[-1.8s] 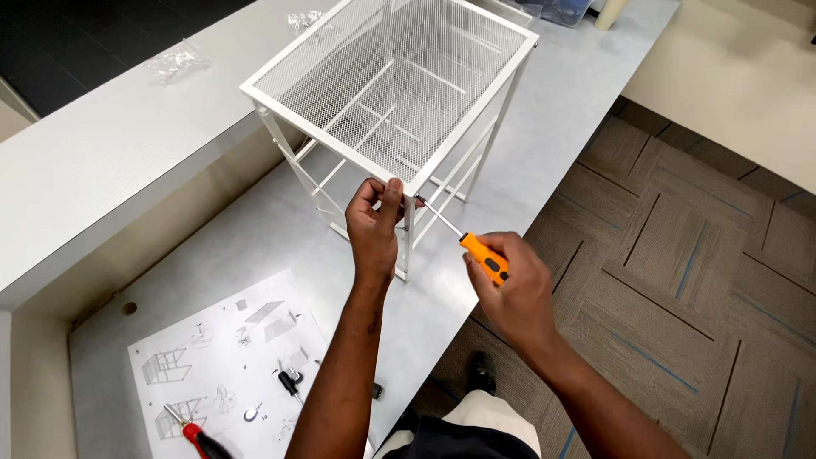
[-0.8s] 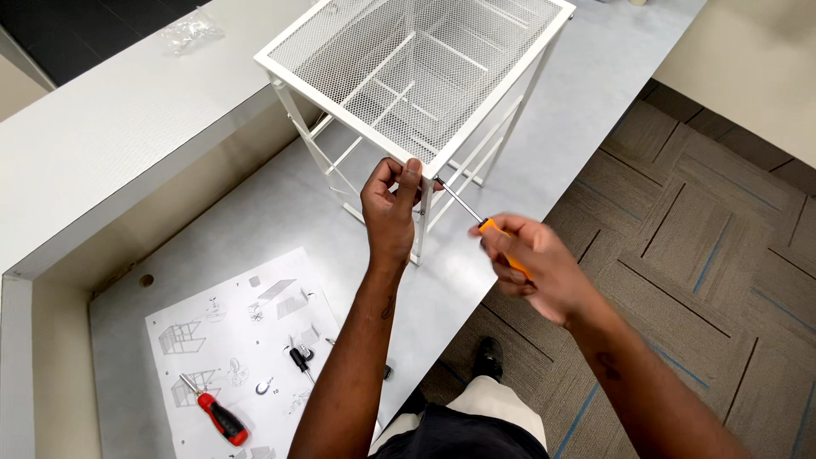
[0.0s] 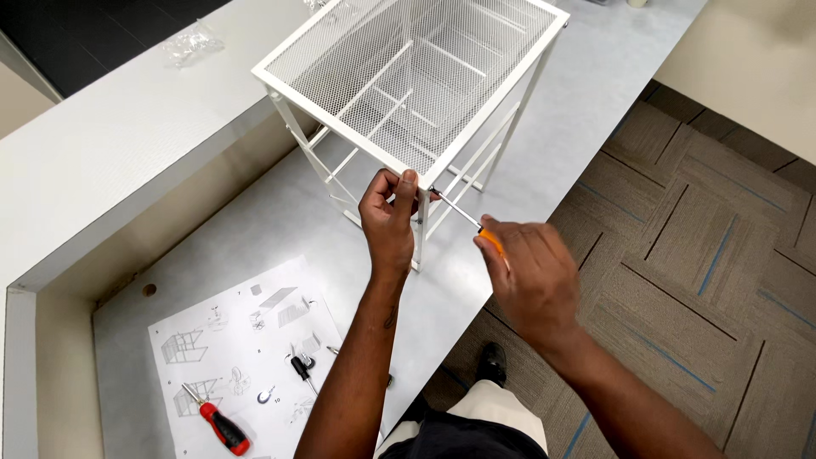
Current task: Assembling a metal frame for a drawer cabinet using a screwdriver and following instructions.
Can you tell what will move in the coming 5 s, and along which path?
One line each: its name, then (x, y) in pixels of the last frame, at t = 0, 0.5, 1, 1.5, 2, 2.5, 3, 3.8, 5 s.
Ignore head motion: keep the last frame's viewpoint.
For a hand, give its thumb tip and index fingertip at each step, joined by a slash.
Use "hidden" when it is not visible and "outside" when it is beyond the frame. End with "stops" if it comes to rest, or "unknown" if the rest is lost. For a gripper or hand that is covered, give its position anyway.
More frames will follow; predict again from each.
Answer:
white metal cabinet frame with mesh top: (411, 102) (413, 101) (409, 101) (411, 100) (413, 99) (415, 97) (414, 97) (416, 98) (443, 94)
orange-handled screwdriver: (487, 237) (486, 237) (488, 234) (486, 241) (483, 241) (479, 237) (488, 236) (481, 240) (628, 74)
left hand: (410, 169)/(413, 189) (410, 169)/(413, 188) (407, 169)/(411, 189) (408, 168)/(412, 188) (407, 169)/(412, 190) (409, 170)/(411, 192) (408, 170)/(410, 193) (406, 171)/(408, 193) (375, 184)/(391, 188)
right hand: (476, 236)/(484, 222) (472, 242)/(480, 221) (479, 237)/(480, 219) (486, 228)/(468, 228) (481, 225)/(458, 223) (476, 235)/(471, 218) (477, 241)/(483, 219) (473, 237)/(471, 223) (626, 74)/(621, 52)

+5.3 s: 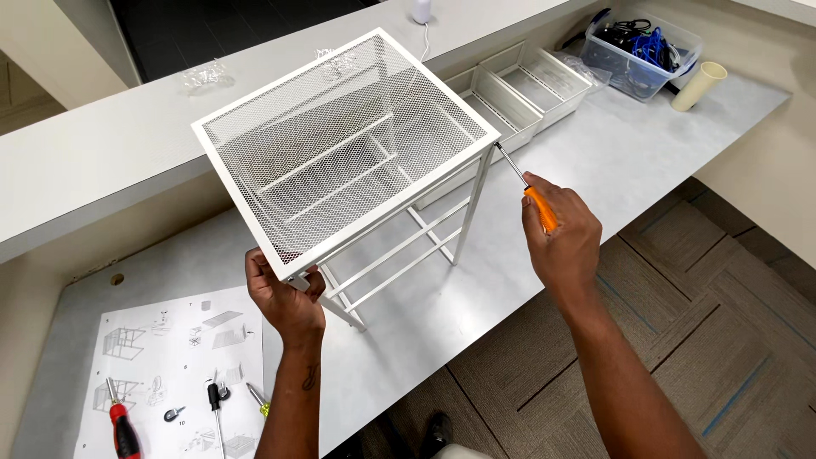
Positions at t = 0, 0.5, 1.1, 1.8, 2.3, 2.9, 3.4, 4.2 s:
orange-handled screwdriver: (533, 196) (536, 194) (536, 193) (536, 193) (535, 172) (515, 210) (427, 259) (487, 176)
left hand: (255, 256)/(277, 257) (256, 255)/(278, 253) (259, 253)/(281, 252) (260, 253)/(283, 251) (272, 245)/(295, 239) (292, 263)/(320, 252) (177, 131)/(214, 142) (272, 202)/(300, 204)
right hand: (529, 197)/(524, 174) (534, 196)/(530, 173) (536, 196)/(530, 173) (536, 194)/(528, 171) (529, 173)/(524, 153) (498, 212)/(501, 212) (409, 236)/(413, 251) (460, 176)/(460, 174)

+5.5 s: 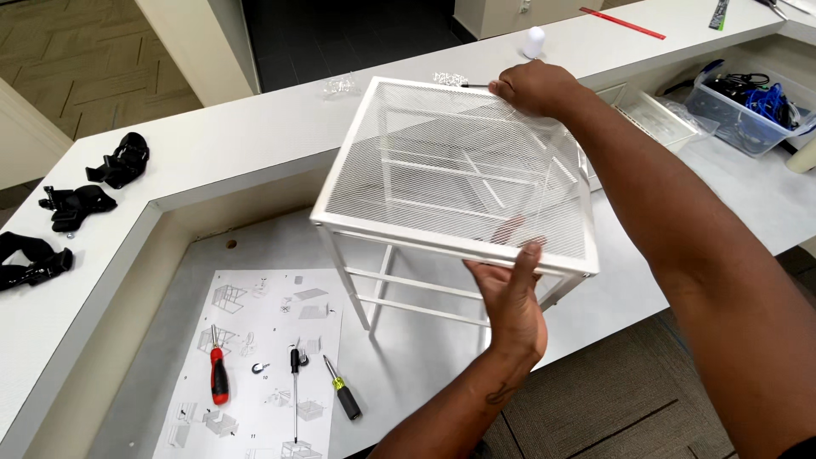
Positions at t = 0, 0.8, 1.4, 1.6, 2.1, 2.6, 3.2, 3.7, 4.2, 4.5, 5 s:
white metal cabinet frame with mesh top: (453, 198) (475, 201) (456, 214) (457, 214) (454, 214) (454, 214) (457, 211) (447, 193) (438, 200) (433, 200) (428, 202)
orange-handled screwdriver: (500, 87) (565, 101) (633, 309) (637, 324) (623, 320) (616, 318) (632, 315) (489, 331) (388, 318) (383, 287) (387, 310)
left hand: (533, 250)/(470, 243) (547, 255)/(529, 246) (550, 254)/(557, 243) (552, 250)/(562, 244) (554, 246)/(563, 259) (556, 246)/(567, 255) (551, 256)/(560, 252) (374, 252)/(366, 226) (377, 257)/(383, 220) (375, 255)/(381, 217) (373, 255)/(379, 214)
right hand: (489, 84)/(516, 102) (563, 111)/(548, 107) (628, 310)/(641, 291) (627, 325)/(633, 301) (618, 327)/(624, 301) (612, 319)/(616, 293) (635, 313)/(631, 297) (489, 341)/(503, 309) (385, 329)/(385, 295) (385, 327)/(383, 289) (391, 317)/(377, 290)

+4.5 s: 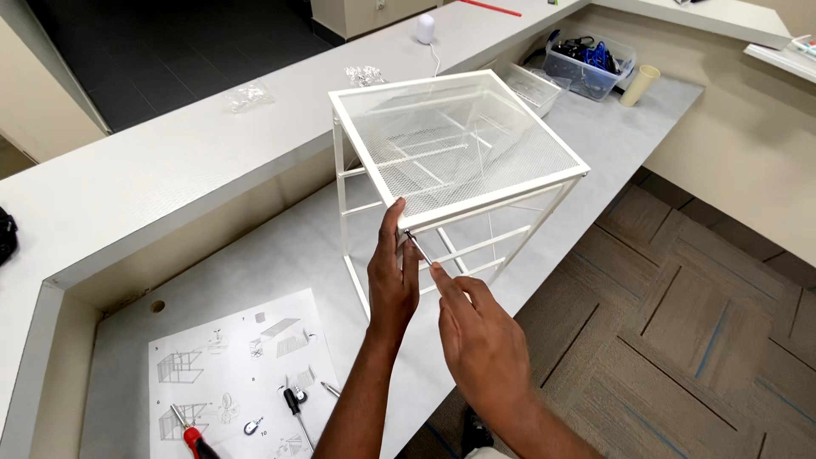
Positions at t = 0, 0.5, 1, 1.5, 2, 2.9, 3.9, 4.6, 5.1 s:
orange-handled screwdriver: (433, 266) (443, 287) (446, 292) (455, 290) (457, 296) (440, 290) (440, 310) (498, 335) (566, 303)
left hand: (406, 243)/(401, 204) (404, 244)/(399, 201) (406, 248)/(399, 208) (407, 247)/(400, 208) (408, 245)/(402, 209) (408, 248)/(398, 211) (408, 249)/(401, 214) (411, 260)/(391, 227) (538, 238)/(528, 217)
right hand: (447, 303)/(437, 268) (452, 291)/(423, 274) (450, 294)/(443, 270) (451, 299)/(449, 275) (447, 291)/(426, 272) (429, 301)/(432, 256) (425, 287)/(417, 247) (485, 309)/(472, 299) (562, 281)/(552, 273)

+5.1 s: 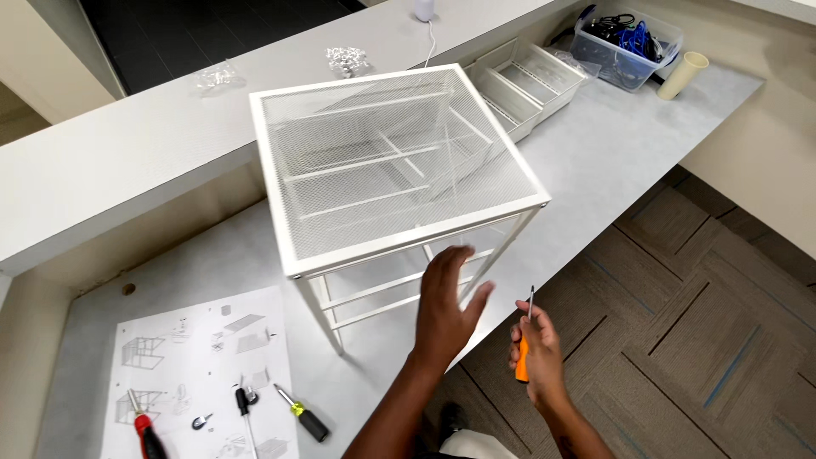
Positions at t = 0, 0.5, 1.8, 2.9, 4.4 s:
white metal cabinet frame with mesh top: (395, 194) (374, 195) (399, 232) (378, 224) (362, 227)
orange-handled screwdriver: (524, 344) (547, 337) (523, 218) (454, 190) (363, 440)
left hand: (479, 280)/(469, 255) (507, 231)/(506, 227) (281, 162)/(294, 168) (350, 270)/(300, 248) (373, 444)/(373, 434)
right hand: (523, 320)/(515, 307) (542, 313)/(533, 300) (501, 233)/(501, 218) (440, 204)/(446, 191) (395, 425)/(392, 423)

